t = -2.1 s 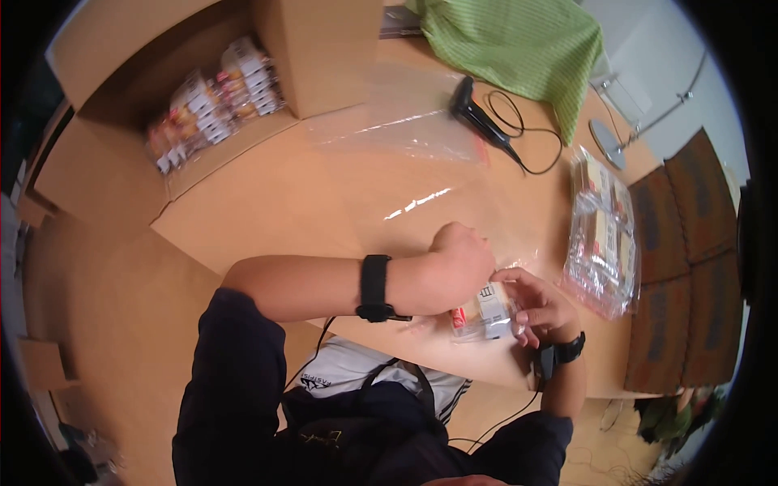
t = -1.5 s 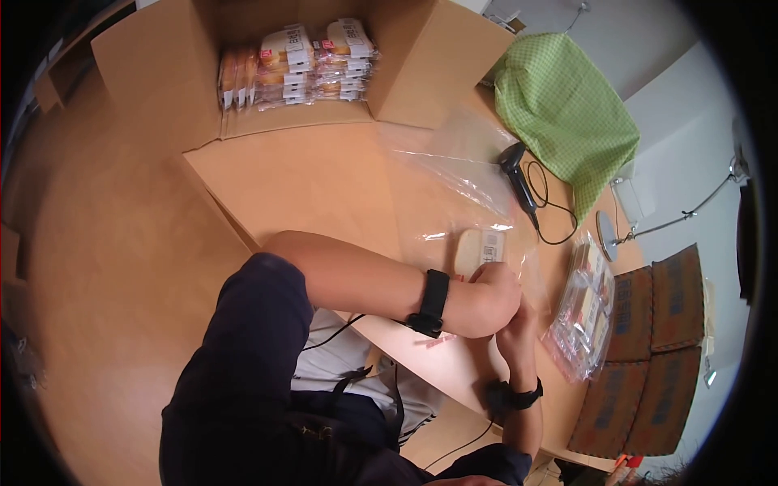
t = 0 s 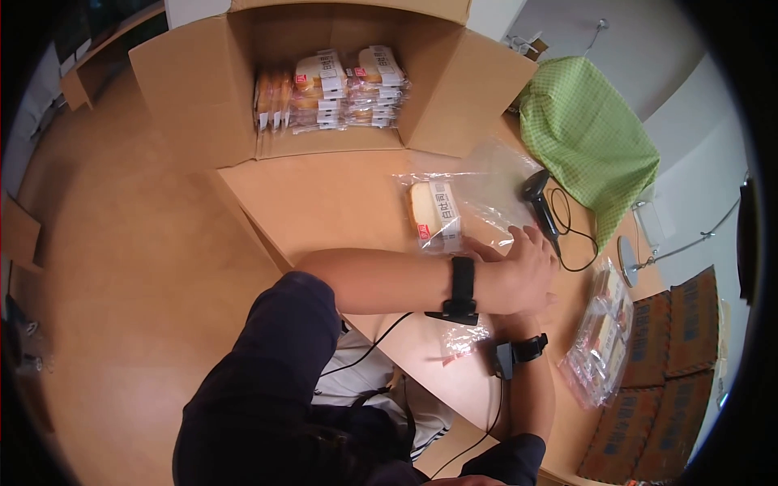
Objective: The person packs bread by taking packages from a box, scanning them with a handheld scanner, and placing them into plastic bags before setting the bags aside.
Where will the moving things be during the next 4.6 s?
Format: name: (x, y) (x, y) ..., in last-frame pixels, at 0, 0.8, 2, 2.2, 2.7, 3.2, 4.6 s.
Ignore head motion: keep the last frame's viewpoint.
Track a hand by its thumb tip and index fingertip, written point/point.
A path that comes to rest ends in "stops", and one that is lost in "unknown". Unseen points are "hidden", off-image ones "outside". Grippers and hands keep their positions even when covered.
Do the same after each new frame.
wrapped bread slice: (378, 64) (378, 64) (375, 64) (374, 63) (385, 62) (475, 163) (481, 188)
clear plastic bag: (459, 249) (464, 262) (478, 292) stops
black handheld barcode scanner: (541, 204) (541, 204) (545, 196) (546, 201) (546, 207) (587, 207) (558, 218)
left hand: (547, 300)/(538, 257) (537, 315)/(520, 283) (377, 97)/(372, 72) (383, 92)/(378, 71) (385, 70)/(381, 67) (472, 141)/(475, 155) (496, 200)/(496, 203)
right hand: (489, 256)/(491, 230) (475, 323)/(465, 298) (544, 230)/(543, 220) (552, 234)/(552, 226) (545, 240)/(549, 239) (564, 224)/(556, 200) (535, 252)/(536, 248)

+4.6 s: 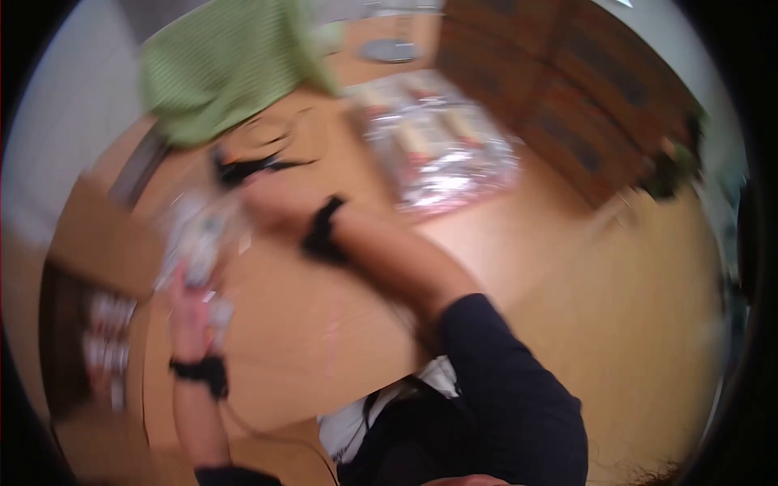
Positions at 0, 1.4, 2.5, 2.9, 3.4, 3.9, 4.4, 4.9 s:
wrapped bread slice: (197, 241) (187, 243) (184, 244) (189, 244) (194, 247) (238, 273) (384, 213) (381, 312)
clear plastic bag: (277, 330) (277, 330) (277, 330) (277, 330) (277, 330) (277, 330) (256, 310) (254, 304)
black handheld barcode scanner: (241, 169) (218, 184) (212, 178) (228, 161) (219, 172) (232, 176) stops
left hand: (184, 262)/(197, 250) (180, 260)/(188, 241) (176, 261)/(186, 242) (176, 262)/(187, 244) (187, 264)/(187, 241) (221, 301)/(228, 279) (318, 310)/(291, 283) (295, 300)/(293, 293)
right hand: (265, 212)/(264, 207) (242, 209)/(246, 198) (225, 198)/(245, 188) (240, 179)/(245, 157) (241, 190)/(217, 148) (259, 216)/(241, 211) (400, 187)/(377, 174) (371, 273)/(350, 253)

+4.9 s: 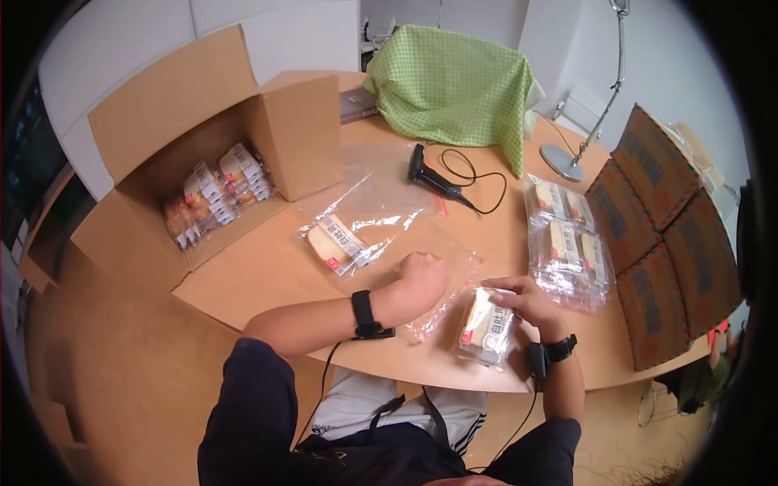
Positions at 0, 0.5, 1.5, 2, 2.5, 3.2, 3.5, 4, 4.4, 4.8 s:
wrapped bread slice: (337, 244) (337, 244) (337, 244) (337, 244) (337, 244) (340, 223) (329, 217) (345, 246) stops
wrapped bread slice: (489, 326) (444, 310) (402, 229) (375, 208) (375, 207) (405, 213) (401, 223) stops
wrapped bread slice: (199, 183) (199, 183) (199, 183) (199, 183) (199, 183) (199, 183) (199, 183) (203, 181) (204, 184) (345, 201)
clear plastic bag: (389, 267) (392, 265) (381, 261) (381, 255) (384, 260) (395, 284) (379, 283) stops
left hand: (426, 285)/(426, 280) (433, 283)/(430, 282) (428, 275)/(421, 270) (426, 273)/(419, 261) (444, 269)/(420, 249) (418, 241)/(403, 225) (401, 234)/(395, 215) (217, 193)/(200, 173) (208, 205)/(201, 188) (318, 203)/(317, 198)
right hand: (495, 300)/(485, 281) (471, 309)/(470, 284) (422, 293)/(410, 268) (404, 270)/(396, 246) (414, 281)/(406, 256) (412, 352)/(420, 308) (418, 377)/(406, 346) (432, 355)/(425, 350) (436, 352)/(431, 345) (439, 302)/(437, 276)

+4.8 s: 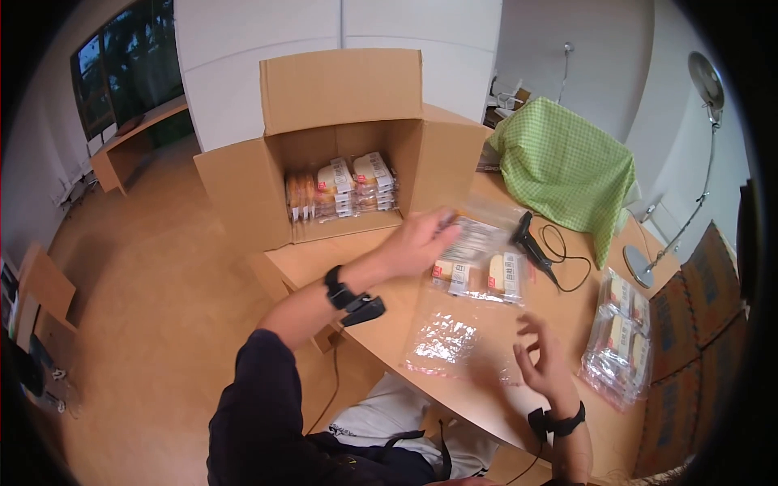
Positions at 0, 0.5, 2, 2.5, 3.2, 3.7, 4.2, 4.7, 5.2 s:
wrapped bread slice: (468, 238) (503, 243) (491, 244) (493, 234) (493, 234) (491, 235) (496, 245) (498, 244) (538, 277)
black handheld barcode scanner: (532, 245) hidden (588, 228) (558, 255) (554, 256) (562, 254) (551, 259) (550, 261) (561, 274)
left hand: (457, 231)/(454, 227) (488, 242)/(496, 239) (483, 248)/(490, 242) (484, 248)/(490, 238) (484, 251)/(490, 237) (482, 249)/(486, 237) (480, 253)/(489, 243) (483, 255)/(489, 244) (508, 280)/(535, 275)
right hand: (516, 347)/(524, 324) (534, 257)/(534, 259) (567, 254)/(575, 234) (558, 279)/(558, 272) (553, 279)/(555, 276) (557, 262)/(557, 259) (550, 276)/(559, 259) (547, 278)/(557, 263) (562, 257)/(548, 254)

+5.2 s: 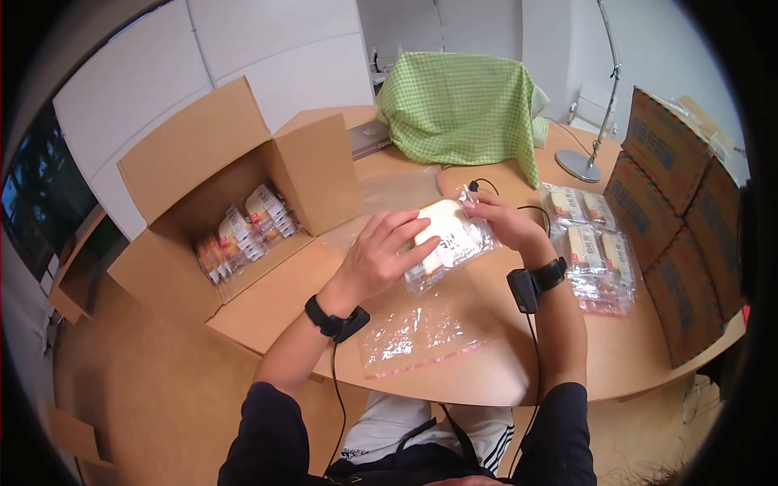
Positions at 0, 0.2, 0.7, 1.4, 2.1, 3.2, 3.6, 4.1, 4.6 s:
wrapped bread slice: (446, 237) (442, 248) (482, 269) (422, 377) (407, 361) (389, 298) (383, 309) (381, 314) (380, 316)
clear plastic bag: (417, 309) (417, 309) (416, 302) (413, 303) (414, 299) (409, 293) (404, 294) stops
left hand: (412, 256)/(434, 238) (405, 265)/(414, 225) (400, 363)/(407, 330) (401, 311)/(394, 314) (384, 339)/(385, 326) (380, 343)/(382, 310) (364, 347)/(369, 314) (351, 353)/(347, 317) (210, 247)/(206, 245)
right hand: (466, 203)/(453, 205) (466, 213)/(453, 202) (506, 238)/(495, 232) (436, 348)/(425, 331) (416, 382)/(422, 339) (407, 338)/(397, 311) (415, 346)/(410, 308) (410, 360)/(399, 327) (442, 367)/(444, 365)

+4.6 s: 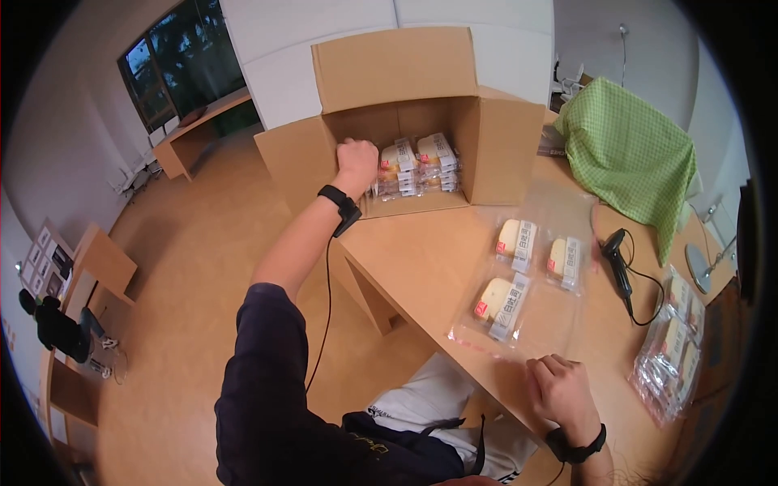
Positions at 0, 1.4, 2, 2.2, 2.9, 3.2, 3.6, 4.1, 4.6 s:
wrapped bread slice: (368, 174) (574, 253) (563, 246) (559, 236) (553, 227) (552, 228) (553, 231) (553, 233) (548, 227)
black handheld barcode scanner: (616, 261) (616, 261) (620, 236) (614, 248) (636, 228) (631, 239) (583, 283) (577, 284) (604, 247)
left hand: (372, 163)/(367, 160) (546, 199)/(561, 202) (550, 244)/(556, 239) (547, 245)/(553, 236) (543, 239)/(554, 230) (540, 235)/(548, 225) (541, 239)/(543, 226) (541, 240)/(543, 228) (533, 227)/(541, 225)
right hand: (535, 377)/(539, 375) (564, 274)/(580, 240) (600, 246)/(603, 244) (607, 260)/(621, 248) (632, 257)/(636, 244) (626, 273)/(627, 258) (604, 306)/(603, 290) (601, 308)/(601, 293) (607, 274)/(614, 261)

